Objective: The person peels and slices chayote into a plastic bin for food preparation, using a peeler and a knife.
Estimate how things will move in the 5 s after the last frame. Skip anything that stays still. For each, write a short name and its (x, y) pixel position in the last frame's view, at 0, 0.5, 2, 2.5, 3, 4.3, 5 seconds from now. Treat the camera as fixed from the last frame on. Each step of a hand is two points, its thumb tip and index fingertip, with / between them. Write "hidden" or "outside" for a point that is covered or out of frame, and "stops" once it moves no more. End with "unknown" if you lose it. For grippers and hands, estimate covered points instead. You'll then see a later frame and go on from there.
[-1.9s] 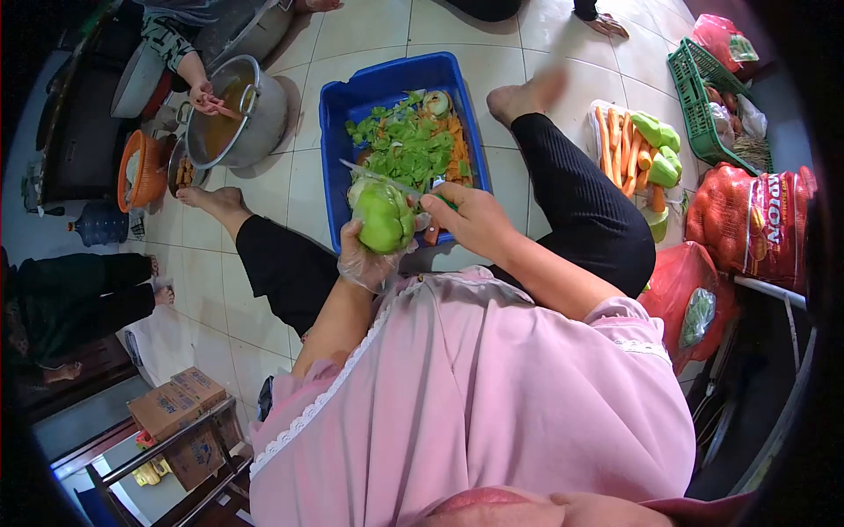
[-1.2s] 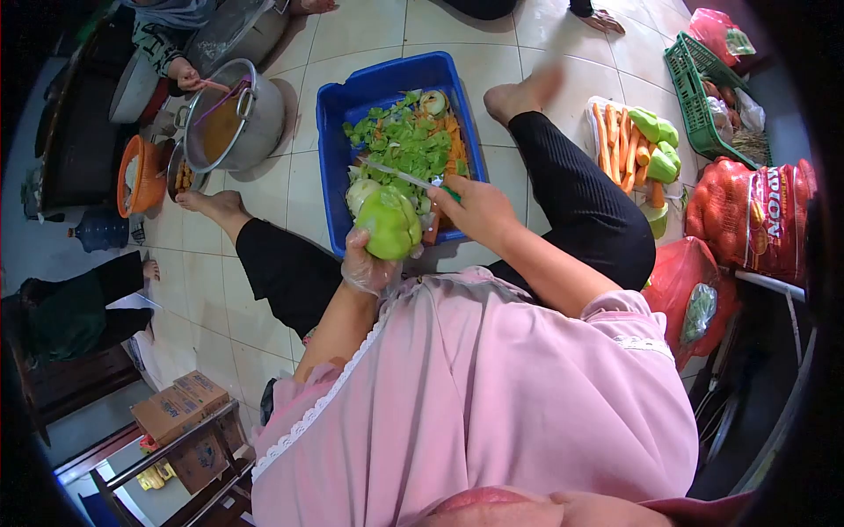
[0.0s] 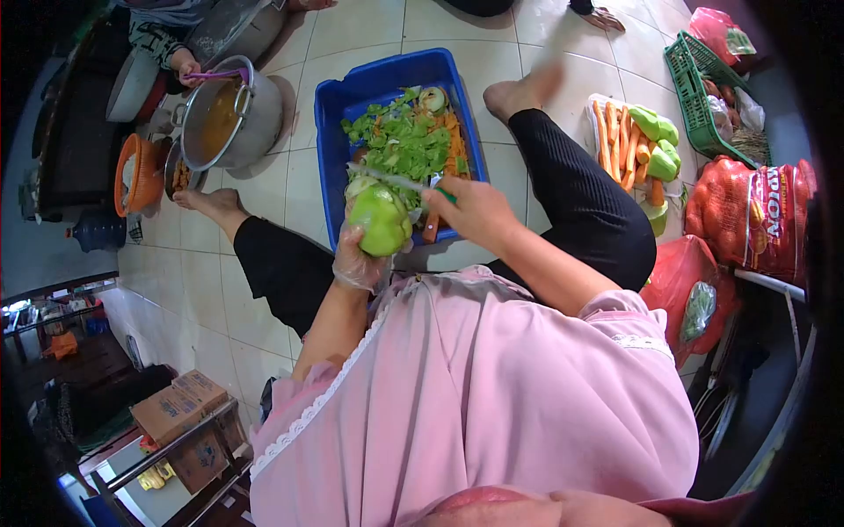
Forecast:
green chayote: (380, 220) (387, 219) (410, 205) (400, 208) (375, 201) (373, 211) (373, 214)
green-handled knife: (411, 186) (405, 202) (440, 172) (438, 162) (398, 210) (415, 187) (404, 200)
left hand: (359, 231)/(373, 194) (378, 226)/(375, 192) (431, 236)/(382, 173) (364, 189)/(402, 180) (334, 182)/(376, 174) (344, 199)/(377, 185) (345, 202)/(379, 184)
right hand: (426, 201)/(444, 208) (420, 210)/(440, 212) (429, 190)/(431, 196) (423, 197)/(423, 187) (413, 227)/(430, 214) (422, 205)/(442, 202) (419, 210)/(439, 205)

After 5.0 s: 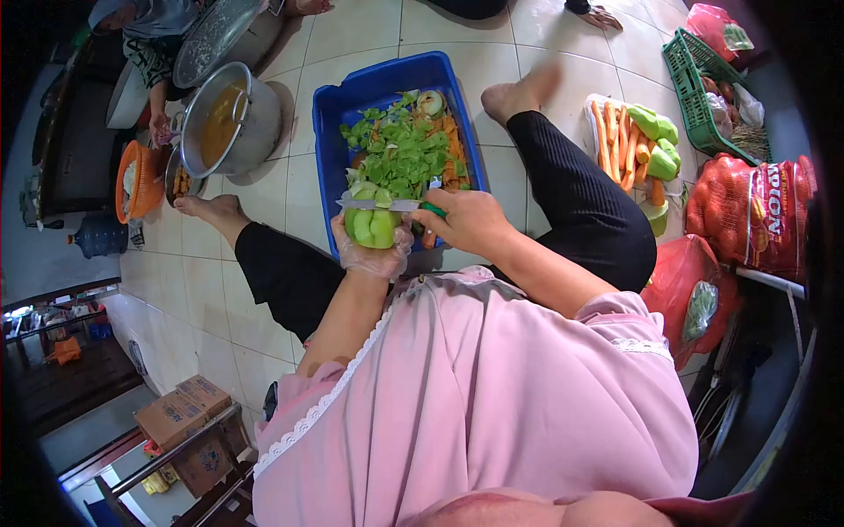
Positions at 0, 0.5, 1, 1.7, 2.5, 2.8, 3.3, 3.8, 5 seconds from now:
green-handled knife: (402, 206) (402, 207) (396, 220) (416, 186) (398, 218) (409, 192) (423, 178) (427, 177) (404, 204)
left hand: (344, 208)/(377, 190) (347, 214)/(385, 200) (346, 201)/(384, 191) (337, 202)/(375, 188) (349, 194)/(380, 188) (341, 195)/(374, 190) (349, 197)/(382, 194) (356, 192)/(385, 192) (341, 193)/(372, 187)
right hand: (417, 216)/(437, 210) (419, 213)/(438, 206) (413, 230)/(433, 222) (431, 193)/(448, 192) (413, 228)/(434, 215) (426, 206)/(446, 204) (433, 191)/(454, 189) (440, 188)/(462, 187) (417, 216)/(436, 215)

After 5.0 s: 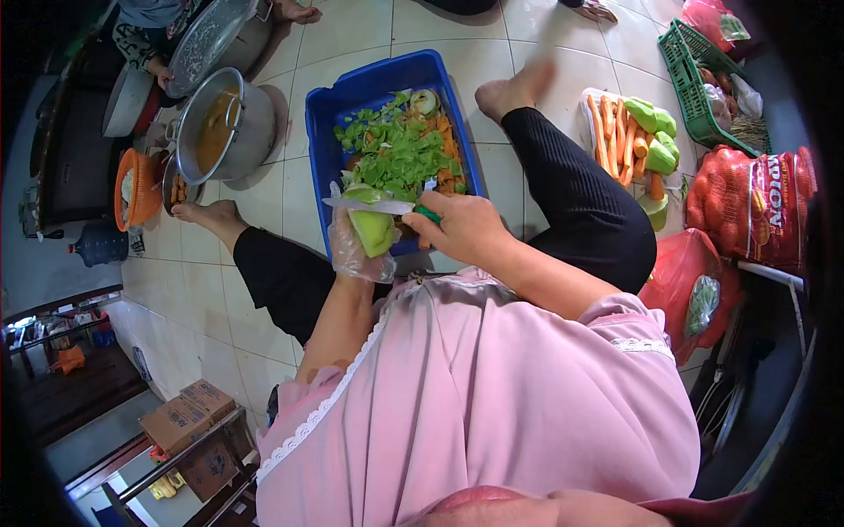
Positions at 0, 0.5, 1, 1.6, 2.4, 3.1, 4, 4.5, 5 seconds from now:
green chayote: (369, 223) (365, 227) (381, 226) (370, 232) (381, 217) (376, 216) (381, 222) (385, 223) (388, 224)
green-handled knife: (397, 207) (402, 198) (395, 213) (413, 193) (410, 195) (400, 206) (400, 204) (400, 217) (405, 207)
left hand: (334, 197)/(365, 190) (331, 201)/(371, 197) (350, 198)/(381, 194) (338, 198)/(365, 194) (345, 205)/(383, 193) (361, 221)/(381, 193) (369, 235)/(387, 201) (377, 236)/(387, 199) (387, 237)/(384, 190)
right hand: (410, 219)/(430, 217) (419, 208)/(440, 214) (407, 225)/(427, 218) (425, 204)/(445, 202) (420, 204)/(437, 219) (412, 218)/(434, 216) (413, 217)/(435, 213) (414, 228)/(437, 218) (418, 219)/(441, 211)

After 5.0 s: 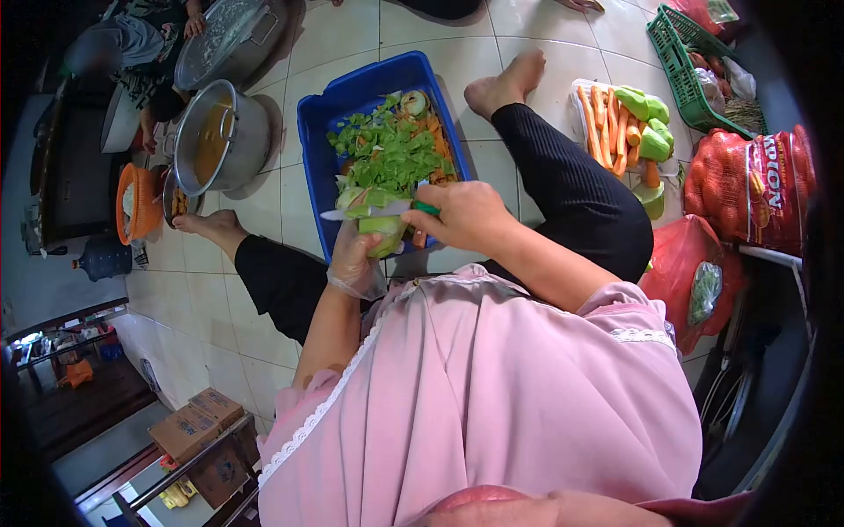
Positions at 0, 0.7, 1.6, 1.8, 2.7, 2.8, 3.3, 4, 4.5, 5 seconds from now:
green chayote: (380, 225) (386, 219) (357, 216) (363, 224) (367, 229) (366, 229) (364, 230) (364, 226) (361, 222) (368, 222)
green-handled knife: (394, 208) (397, 202) (395, 196) (391, 200) (390, 212) (394, 205) (405, 184) (390, 208) (392, 197) (385, 220)
left hand: (378, 238)/(375, 193) (389, 245)/(374, 190) (349, 236)/(354, 191) (334, 224)/(376, 203) (343, 234)/(376, 208) (341, 235)/(373, 210) (351, 250)/(361, 204) (341, 237)/(374, 204) (323, 217)/(372, 194) (337, 212)/(374, 193)
right hand: (407, 219)/(431, 210) (411, 211)/(432, 209) (407, 203)/(422, 226) (400, 208)/(411, 224) (402, 221)/(429, 216) (405, 214)/(433, 211) (419, 195)/(439, 190) (402, 218)/(421, 220) (407, 205)/(426, 210) (399, 229)/(422, 215)

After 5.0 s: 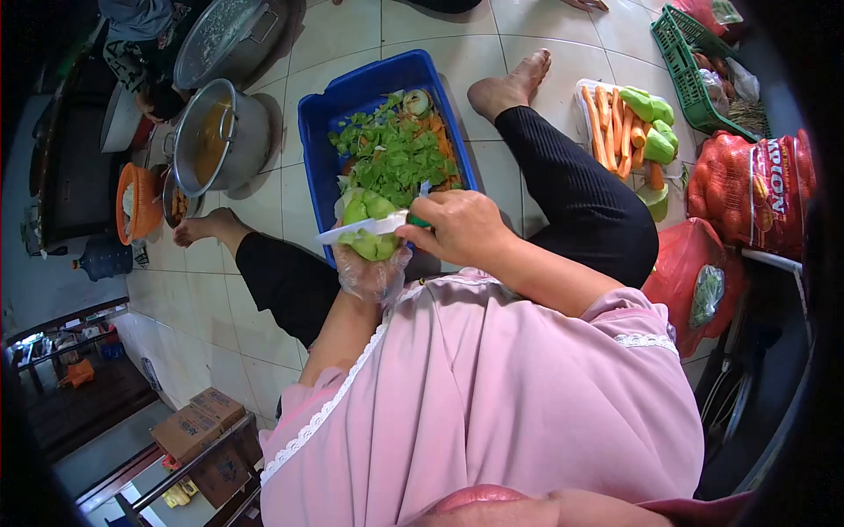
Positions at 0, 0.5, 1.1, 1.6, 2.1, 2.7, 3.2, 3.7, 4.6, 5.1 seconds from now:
green chayote: (371, 225) (364, 231) (348, 220) (332, 231) (339, 258) (323, 259) (315, 269) (315, 270) (307, 252) (324, 256)
green-handled knife: (389, 224) (386, 220) (419, 186) (412, 214) (420, 226) (330, 276) (327, 265) (328, 263) (327, 262) (325, 250)
left hand: (339, 215)/(378, 196) (330, 224)/(374, 204) (316, 217)/(357, 194) (306, 225)/(330, 212) (314, 256)/(332, 240) (287, 262)/(310, 232) (283, 274)/(305, 238) (285, 278)/(308, 234) (285, 263)/(293, 228) (306, 258)/(317, 231)
right hand: (403, 233)/(426, 218) (400, 228)/(424, 222) (425, 202)/(446, 200) (421, 243)/(436, 224) (431, 246)/(446, 222) (349, 292)/(353, 268) (343, 288)/(360, 271) (342, 291)/(365, 278) (344, 282)/(357, 264) (343, 273)/(362, 258)

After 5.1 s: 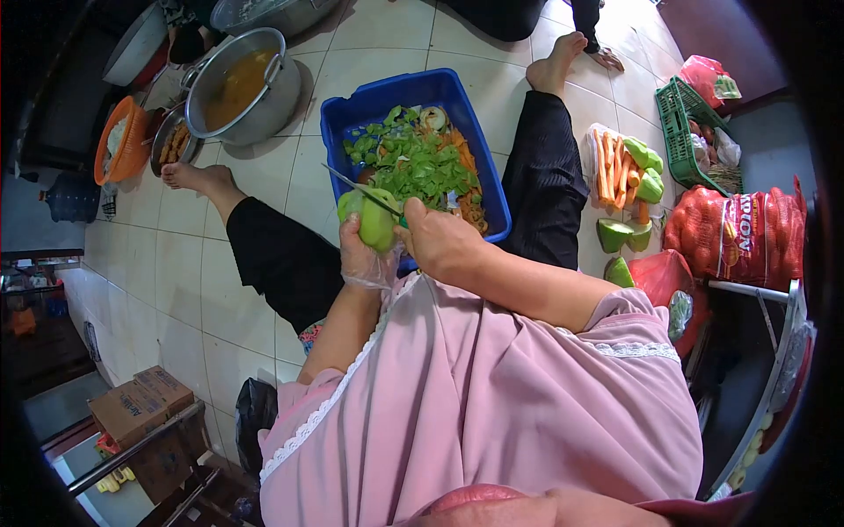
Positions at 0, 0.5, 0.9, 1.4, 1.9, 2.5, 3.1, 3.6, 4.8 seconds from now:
green chayote: (369, 216) (361, 212) (367, 213) (370, 217) (366, 221) (370, 227) (392, 234) (376, 215) (362, 232)
green-handled knife: (384, 206) (410, 186) (418, 190) (401, 201) (396, 211) (390, 222) (406, 226) (403, 218) (403, 172)
left hand: (352, 214)/(366, 190) (329, 206)/(364, 184) (343, 215)/(361, 179) (360, 234)/(362, 174) (355, 243)/(360, 173) (353, 245)/(378, 179) (380, 255)/(396, 185) (373, 240)/(367, 168) (337, 229)/(379, 203)
right hand: (401, 233)/(420, 222) (420, 206)/(438, 205) (430, 206)/(451, 199) (418, 233)/(437, 224) (414, 241)/(432, 235) (403, 259)/(422, 245) (438, 240)/(451, 242) (432, 248)/(450, 229) (419, 193)/(438, 185)

